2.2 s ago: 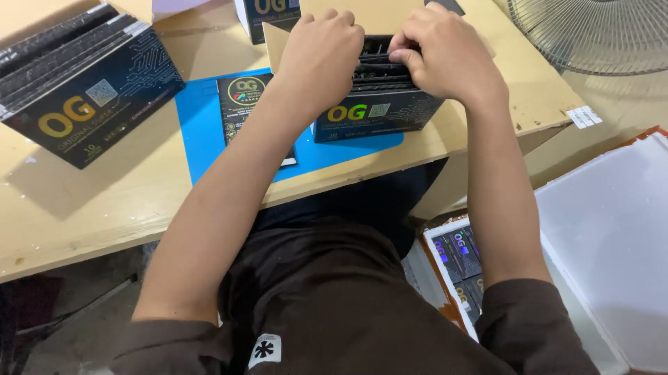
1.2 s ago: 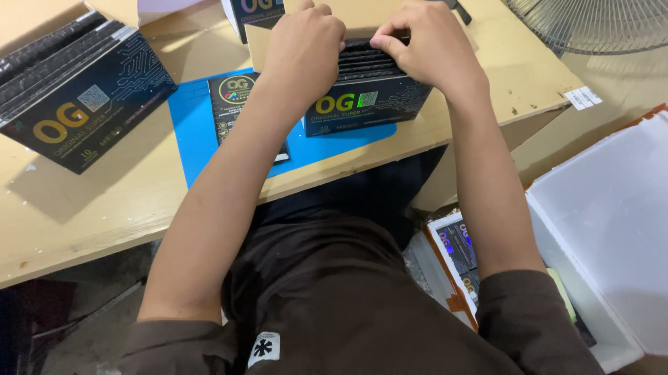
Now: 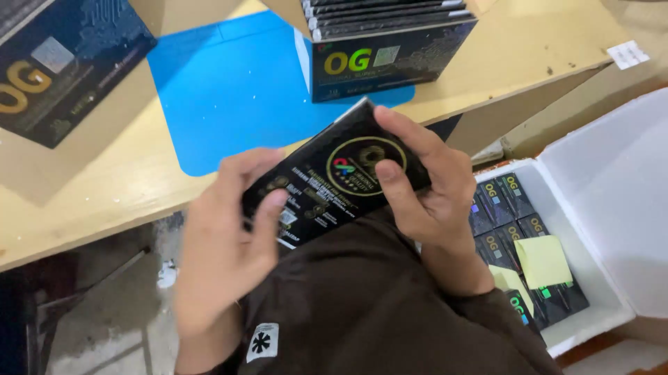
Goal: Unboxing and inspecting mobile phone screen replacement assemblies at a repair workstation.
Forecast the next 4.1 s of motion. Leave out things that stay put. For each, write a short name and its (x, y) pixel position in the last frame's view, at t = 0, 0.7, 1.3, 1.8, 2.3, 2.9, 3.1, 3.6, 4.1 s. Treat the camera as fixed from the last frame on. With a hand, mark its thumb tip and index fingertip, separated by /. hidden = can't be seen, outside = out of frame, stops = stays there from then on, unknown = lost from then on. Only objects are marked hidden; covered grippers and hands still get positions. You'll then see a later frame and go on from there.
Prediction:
black OG carton: (384, 50) (384, 50) (384, 50) (384, 50) (384, 50) (393, 35) (392, 35) (387, 25) (389, 35)
black OG screen pouch: (336, 177) (311, 177) (400, 135) (414, 0) hidden hidden hidden hidden hidden
left hand: (279, 190)/(274, 157) (337, 191)/(318, 143) (381, 134)/(391, 91) outside (432, 56)/(386, 31) (384, 61)/(359, 10) (370, 54)/(339, 4) (363, 12)/(333, 17) (355, 17)/(325, 44)
right hand: (384, 163)/(387, 115) (474, 116)/(472, 124) (453, 146)/(481, 131) (520, 122)/(514, 108) (489, 102)/(479, 97) outside outside outside (455, 11)/(452, 14)

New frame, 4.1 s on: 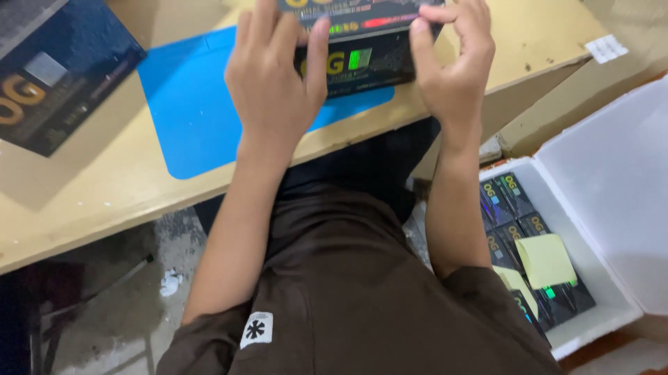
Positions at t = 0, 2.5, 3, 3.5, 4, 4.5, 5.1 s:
black OG carton: (360, 42) hidden hidden hidden outside stops
black OG carton: (527, 318) (527, 318) (511, 303) (526, 308) (566, 90) (166, 4) (201, 22)
right hand: (424, 18)/(423, 21) (535, 275)/(568, 275) (490, 322)/(527, 307) (509, 328)/(552, 322) (500, 170)/(605, 89) (204, 67)/outside (220, 50)/outside

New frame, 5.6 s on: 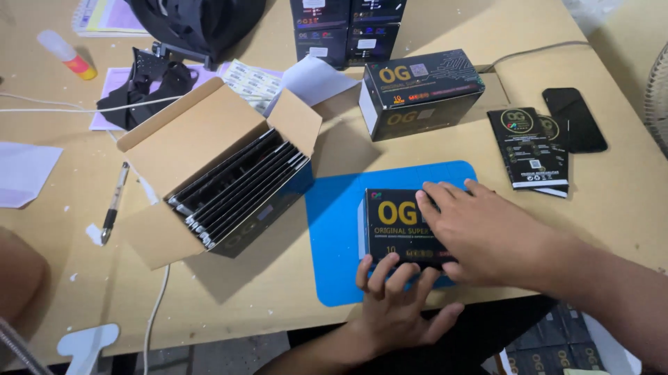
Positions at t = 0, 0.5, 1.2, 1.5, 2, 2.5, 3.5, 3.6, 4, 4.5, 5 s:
black OG carton: (412, 229) (435, 227) (434, 227) (429, 226) (437, 232) (443, 226) (425, 226) (418, 229) (421, 229) (446, 230) (550, 187)
stack of black OG pouches: hidden (438, 231) (438, 231) (438, 231) (456, 232) (446, 206) hidden hidden hidden (383, 237) (403, 253)
left hand: (459, 303)/(431, 279) (441, 292)/(429, 265) (382, 268)/(361, 241) (369, 252)/(366, 243) (454, 290)/(447, 183) (450, 257)/(415, 172) (370, 223)/(431, 208) (358, 233)/(421, 205) (359, 236)/(406, 207) (374, 226)/(405, 215) (345, 235)/(374, 218)
right hand: (444, 268)/(418, 196) (477, 134)/(473, 117) (507, 202)/(470, 144) (490, 219)/(488, 180) (495, 266)/(500, 233) (570, 228)/(603, 212) (464, 264)/(452, 187) (463, 261)/(449, 193) (460, 254)/(451, 188) (499, 251)/(475, 193) (605, 220)/(575, 174)

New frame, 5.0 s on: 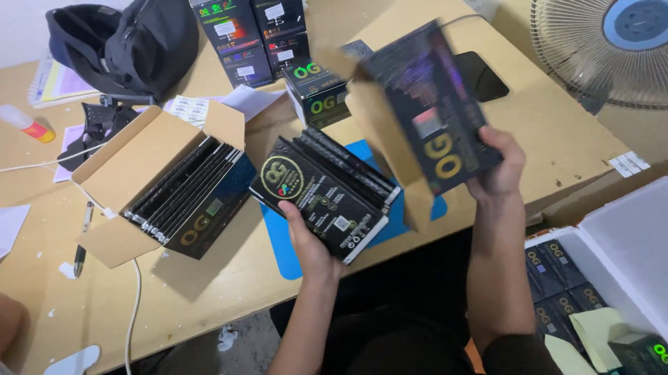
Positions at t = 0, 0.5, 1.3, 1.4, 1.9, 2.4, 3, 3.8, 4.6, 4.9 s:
black OG carton: (428, 112) (381, 51) (346, 62) (346, 62) (346, 62) (346, 62) (342, 64) (429, 157) stops
black OG screen pouch: hidden hidden hidden hidden hidden hidden hidden (372, 230) (382, 258) (374, 252)
phone screen assembly: hidden hidden hidden hidden hidden hidden hidden hidden (431, 223) (415, 210)
left hand: (281, 198)/(310, 184) (283, 187)/(293, 188) (296, 184)/(288, 185) (315, 192)/(288, 180) (355, 239)/(286, 181) (315, 158)/(289, 179) (300, 177)/(261, 165) (338, 253)/(341, 230) (393, 273)/(374, 234) (389, 267)/(358, 233)
right hand: (485, 130)/(458, 103) (431, 77)/(397, 62) (334, 186)/(333, 152) (338, 206)/(340, 139) (348, 238)/(341, 179) (309, 181)/(309, 171) (345, 64)/(358, 27) (449, 215)/(454, 168) (442, 215)/(447, 223) (439, 206)/(439, 193)

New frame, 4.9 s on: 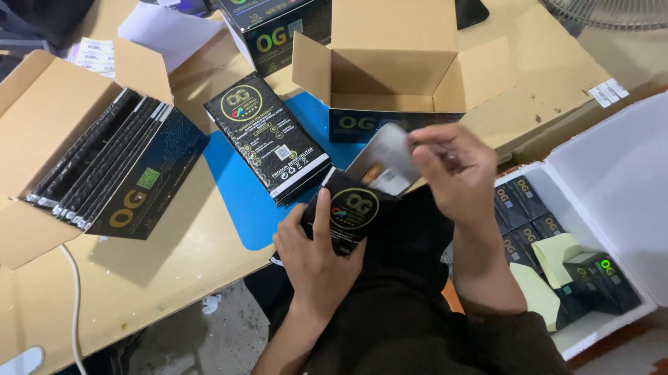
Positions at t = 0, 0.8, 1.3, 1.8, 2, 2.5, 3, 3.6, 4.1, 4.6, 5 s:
black OG screen pouch: (342, 214) (368, 105) hidden hidden hidden hidden hidden hidden hidden hidden hidden
black OG screen pouch: hidden (241, 138) (355, 196) (348, 226) (330, 221) (404, 144) (370, 97) hidden hidden hidden hidden
black OG screen pouch: hidden hidden hidden hidden hidden hidden (235, 142) (344, 210) (341, 220) (345, 200) (387, 87)
left hand: (361, 227)/(321, 195) (229, 175)/(198, 151) (339, 235)/(307, 192) (353, 229)/(335, 204) (349, 227)/(303, 200) (323, 225)/(251, 172) (219, 182)/(200, 161) (379, 243)/(278, 186) (362, 222)/(322, 193) (371, 222)/(275, 177) (261, 170)/(225, 152)
right hand: (411, 156)/(411, 141) (383, 102)/(363, 90) (375, 172)/(371, 153) (382, 202)/(382, 203) (413, 132)/(418, 116) (423, 154)/(446, 146) (399, 88)/(368, 82) (352, 198)/(357, 163) (389, 175)/(382, 177) (367, 203)/(384, 135) (422, 78)/(391, 72)

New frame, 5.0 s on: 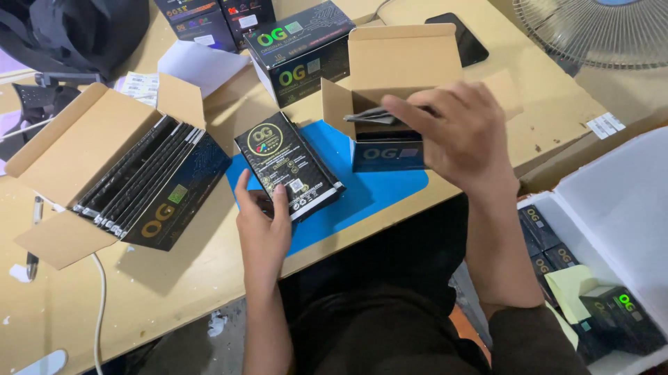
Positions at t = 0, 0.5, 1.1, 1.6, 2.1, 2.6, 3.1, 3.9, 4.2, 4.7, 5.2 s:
black OG screen pouch: (282, 161) (330, 197) (353, 226) (335, 224) (429, 106) hidden hidden hidden hidden hidden hidden
black OG screen pouch: hidden hidden hidden hidden hidden (335, 188) (334, 222) (346, 220) (437, 120) (374, 127) hidden
black OG screen pouch: hidden hidden hidden hidden hidden hidden hidden hidden hidden (262, 163) (337, 208)
left hand: (278, 186)/(246, 170) (299, 226)/(286, 192) (363, 230)/(349, 202) (361, 229)/(311, 199) (287, 186)/(260, 181) (290, 218)/(294, 203) (373, 259)/(293, 196) (368, 234)/(313, 203) (302, 200)/(243, 174) (258, 211)/(232, 195) (372, 237)/(299, 184)
right hand: (423, 107)/(394, 102) (385, 160)/(371, 124) (373, 205)/(376, 207) (395, 186)/(396, 162) (464, 116)/(486, 96) (386, 146)/(370, 108) (365, 219)/(358, 199) (362, 237)/(350, 212) (434, 134)/(524, 70) (383, 119)/(372, 113) (365, 200)/(358, 182)

